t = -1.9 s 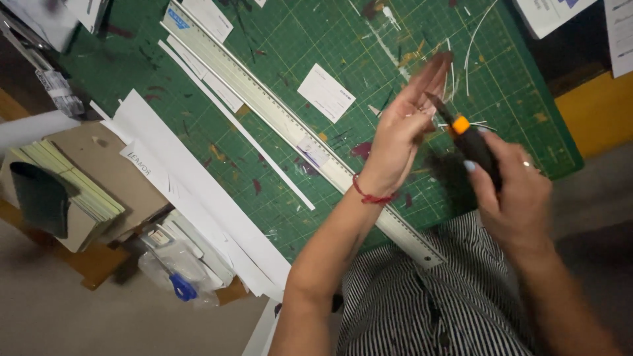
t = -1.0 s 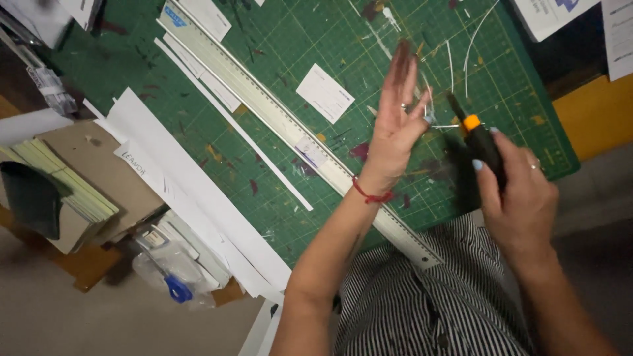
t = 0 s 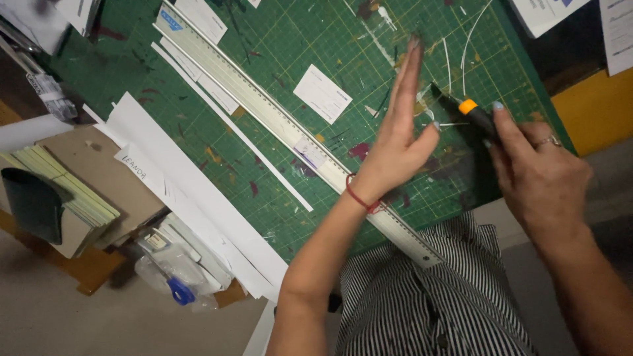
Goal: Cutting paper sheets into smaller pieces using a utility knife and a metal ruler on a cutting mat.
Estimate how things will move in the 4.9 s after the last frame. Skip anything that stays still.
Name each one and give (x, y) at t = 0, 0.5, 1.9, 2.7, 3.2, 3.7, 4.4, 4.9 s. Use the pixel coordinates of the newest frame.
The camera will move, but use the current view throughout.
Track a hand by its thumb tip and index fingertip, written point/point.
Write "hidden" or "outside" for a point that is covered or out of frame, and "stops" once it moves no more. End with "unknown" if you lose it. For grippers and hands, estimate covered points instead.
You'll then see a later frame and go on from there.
black and orange utility knife: (477, 115) (506, 117) (463, 151) (464, 126) (517, 129) (461, 156) (387, 75) (344, 39)
small white printed card: (322, 94) (322, 94) (322, 94) (322, 94) (322, 94) (322, 94) (317, 92) (273, 65)
left hand: (433, 119)/(416, 48) (428, 112)/(405, 52) (402, 100)/(397, 53) (394, 98)/(402, 42) (329, 140)/(327, 110) (282, 167)/(281, 153) (319, 103)/(275, 74) (254, 77)/(253, 66)
right hand: (493, 141)/(497, 109) (520, 151)/(535, 109) (490, 171)/(482, 143) (502, 150)/(464, 126) (542, 167)/(540, 126) (472, 183)/(481, 152) (411, 83)/(400, 51) (374, 46)/(359, 11)

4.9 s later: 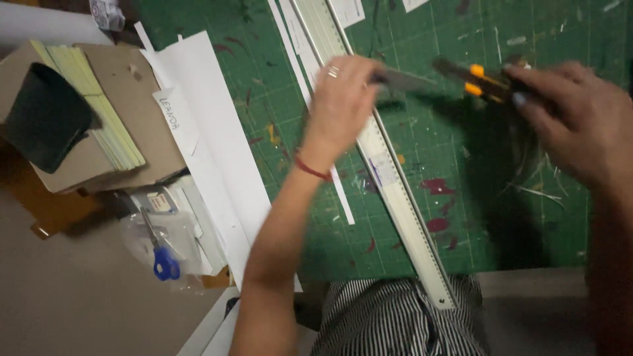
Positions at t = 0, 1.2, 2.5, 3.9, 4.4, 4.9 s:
black and orange utility knife: (490, 85) outside (469, 144) (498, 189) (495, 186) (460, 161)
long metal ruler: (370, 138) (370, 138) (370, 138) (478, 123) (471, 133) (440, 122)
small white printed card: (404, 79) outside hidden hidden hidden hidden
small white printed card: (347, 8) (347, 8) (347, 8) (327, 2) (406, 31) hidden
left hand: (381, 82)/(383, 71) outside outside (350, 45)/outside (412, 72)/(404, 21) (395, 58)/(389, 21)
right hand: (524, 105)/(519, 67) outside (459, 169)/(481, 134) (482, 189)/(509, 157) (483, 184)/(502, 156) (455, 169)/(476, 132)

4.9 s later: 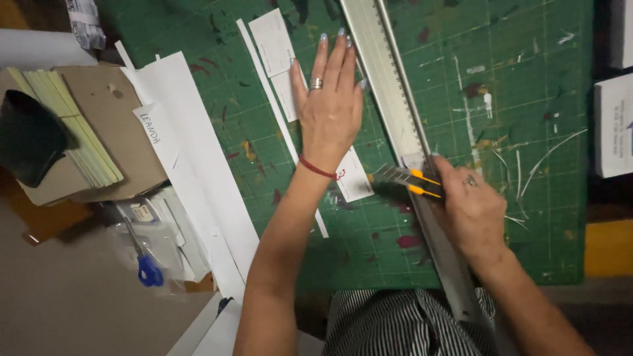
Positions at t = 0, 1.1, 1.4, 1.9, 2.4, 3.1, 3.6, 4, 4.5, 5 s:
black and orange utility knife: (423, 184) (428, 181) (426, 182) (428, 182) (429, 183) (428, 180) (469, 115) (427, 47) (419, 46) (426, 65)
left hand: (360, 83)/(352, 49) (355, 83)/(353, 44) (366, 83)/(356, 46) (371, 84)/(358, 46) (370, 84)/(357, 46) (387, 87)/(377, 47) (384, 86)/(386, 41) (397, 101)/(384, 40) stops
right hand: (419, 192)/(438, 157) (433, 179)/(444, 151) (436, 186)/(445, 153) (446, 173)/(447, 152) (430, 181)/(447, 153) (423, 181)/(448, 152) (469, 153)/(485, 104) (439, 83)/(446, 37) (432, 79)/(437, 34) (445, 91)/(442, 55)

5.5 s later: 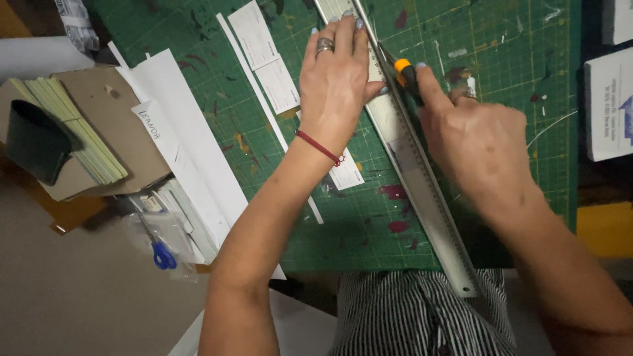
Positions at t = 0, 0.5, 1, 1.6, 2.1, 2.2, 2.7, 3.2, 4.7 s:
black and orange utility knife: (408, 76) (417, 102) (476, 119) (550, 143) (545, 151) (526, 156) (415, 186) (406, 182) (372, 147)
pair of white printed cards: (343, 169) (343, 169) (343, 169) (343, 169) (343, 169) (343, 169) (343, 169) (343, 169) (324, 131)
left hand: (380, 86)/(357, 27) (380, 85)/(357, 27) (382, 78)/(367, 26) (376, 72)/(380, 65) (454, 197)/(474, 191) (435, 215)/(452, 203) (358, 220)/(360, 215) (325, 201)/(312, 185) (310, 127)/(299, 120)
right hand: (427, 104)/(423, 66) (441, 125)/(431, 96) (482, 157)/(499, 113) (544, 177)/(578, 137) (536, 187)/(565, 154) (520, 191)/(549, 161) (434, 209)/(428, 176) (423, 198)/(421, 168) (390, 161)/(383, 133)

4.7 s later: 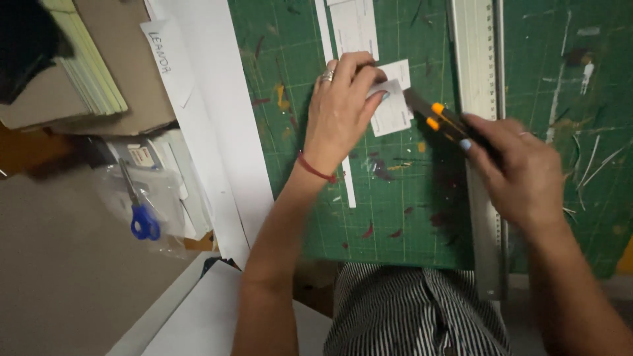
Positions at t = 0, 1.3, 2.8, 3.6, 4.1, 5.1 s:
black and orange utility knife: (452, 126) (457, 128) (589, 90) (627, 76) (626, 71) (625, 95)
long metal ruler: (481, 104) (481, 106) (565, 99) (587, 115) (591, 114) (601, 117)
pair of white printed cards: (391, 100) (392, 103) (448, 61) (473, 29) (471, 18) hidden
left hand: (381, 91)/(376, 79) (384, 95)/(381, 77) (442, 35)/(452, 6) outside outside outside
right hand: (471, 145)/(471, 112) (480, 149)/(474, 115) (539, 120)/(613, 84) (576, 101)/outside (576, 98)/outside (575, 124)/outside

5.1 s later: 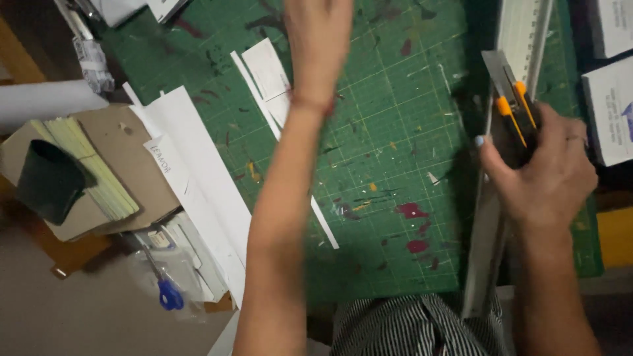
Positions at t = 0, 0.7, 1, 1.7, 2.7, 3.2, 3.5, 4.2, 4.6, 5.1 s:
black and orange utility knife: (514, 114) (443, 133) (441, 134) (419, 140) (383, 163) (407, 223) stops
long metal ruler: (505, 133) (437, 134) (435, 136) (415, 140) (358, 140) (364, 152) stops
small white printed card: (280, 109) (288, 113) (309, 113) (354, 101) (354, 101) (354, 101) (354, 101) hidden hidden hidden
left hand: (378, 50)/(386, 37) (323, 155)/(280, 127) (337, 159)/(294, 124) (303, 108)/(265, 84) (327, 130)/(319, 96) (335, 118)/(322, 91) stops
right hand: (486, 144)/(541, 106) (426, 164)/(459, 121) (422, 163)/(459, 121) (404, 171)/(438, 130) (387, 189)/(400, 150) (413, 222)/(425, 209) (425, 215)/(428, 209) (423, 215)/(432, 210) (419, 217)/(431, 210) (429, 213)/(432, 211)

